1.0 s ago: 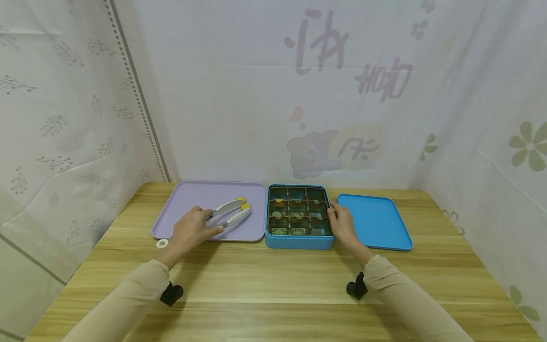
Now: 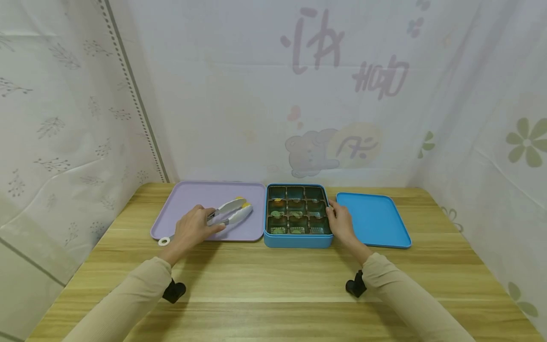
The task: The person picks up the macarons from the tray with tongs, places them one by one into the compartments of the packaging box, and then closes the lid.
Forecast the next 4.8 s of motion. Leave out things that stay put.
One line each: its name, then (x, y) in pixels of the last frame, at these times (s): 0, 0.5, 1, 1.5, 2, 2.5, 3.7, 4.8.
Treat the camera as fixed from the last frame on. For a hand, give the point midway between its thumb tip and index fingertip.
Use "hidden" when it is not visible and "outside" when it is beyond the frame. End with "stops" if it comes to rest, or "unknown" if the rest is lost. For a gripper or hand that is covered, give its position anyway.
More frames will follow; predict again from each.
white-tipped metal tongs: (210, 221) (219, 209) (243, 202) (261, 200) (267, 202) (267, 202) (226, 204) (206, 215)
yellow macaron: (245, 204) (255, 192) (278, 188) (294, 189) (297, 193) (296, 193) (293, 200) (293, 200)
left hand: (211, 219) (220, 210) (243, 203) (261, 202) (266, 204) (266, 204) (226, 204) (204, 214)

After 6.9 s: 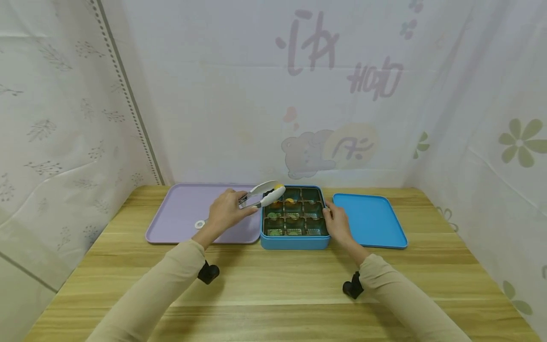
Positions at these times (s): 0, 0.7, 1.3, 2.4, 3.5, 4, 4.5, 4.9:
white-tipped metal tongs: (244, 202) (272, 204) (279, 205) (267, 203) (109, 236) (110, 242) (112, 240) (112, 245)
yellow macaron: (279, 187) (304, 193) (309, 196) (309, 205) stops
left hand: (246, 203) (270, 205) (278, 206) (266, 203) (110, 228) (111, 238) (118, 221) (215, 193)
right hand: (318, 205) (318, 205) (318, 205) (318, 206) (317, 205) (318, 205) (328, 207) (365, 205)

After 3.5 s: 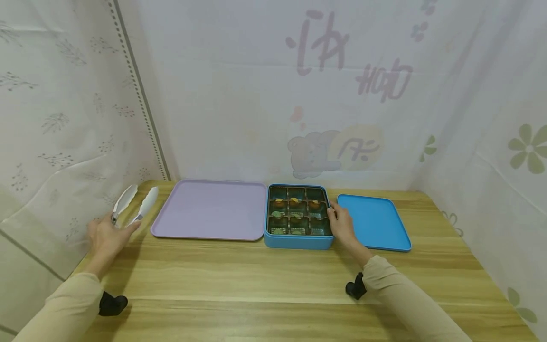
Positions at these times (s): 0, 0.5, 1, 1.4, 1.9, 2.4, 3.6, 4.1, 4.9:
blue square box lid: (373, 222) (373, 222) (373, 222) (373, 222) (373, 222) (374, 222) (379, 228) (399, 233) (392, 204)
left hand: (118, 221) (119, 231) (126, 215) (222, 190) (330, 236) (341, 235) (347, 231) (360, 239) (344, 215)
right hand: (322, 205) (323, 205) (333, 207) (370, 206) (409, 224) (403, 232) (411, 236) (433, 241) (429, 212)

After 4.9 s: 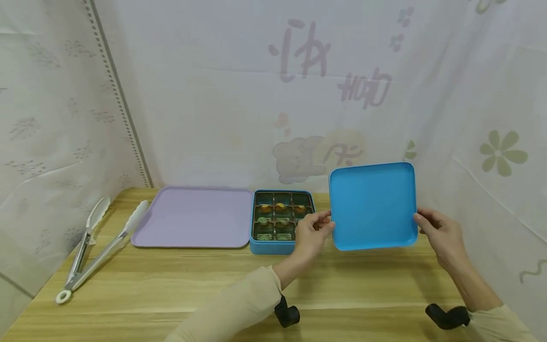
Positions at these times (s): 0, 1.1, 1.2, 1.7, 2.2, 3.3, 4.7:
blue square box lid: (373, 206) (318, 209) (312, 210) (291, 210) (287, 211) stops
left hand: (328, 218) (270, 201) (266, 201) (253, 206) (248, 208) stops
right hand: (409, 213) (349, 203) (341, 204) (317, 208) (311, 209) stops

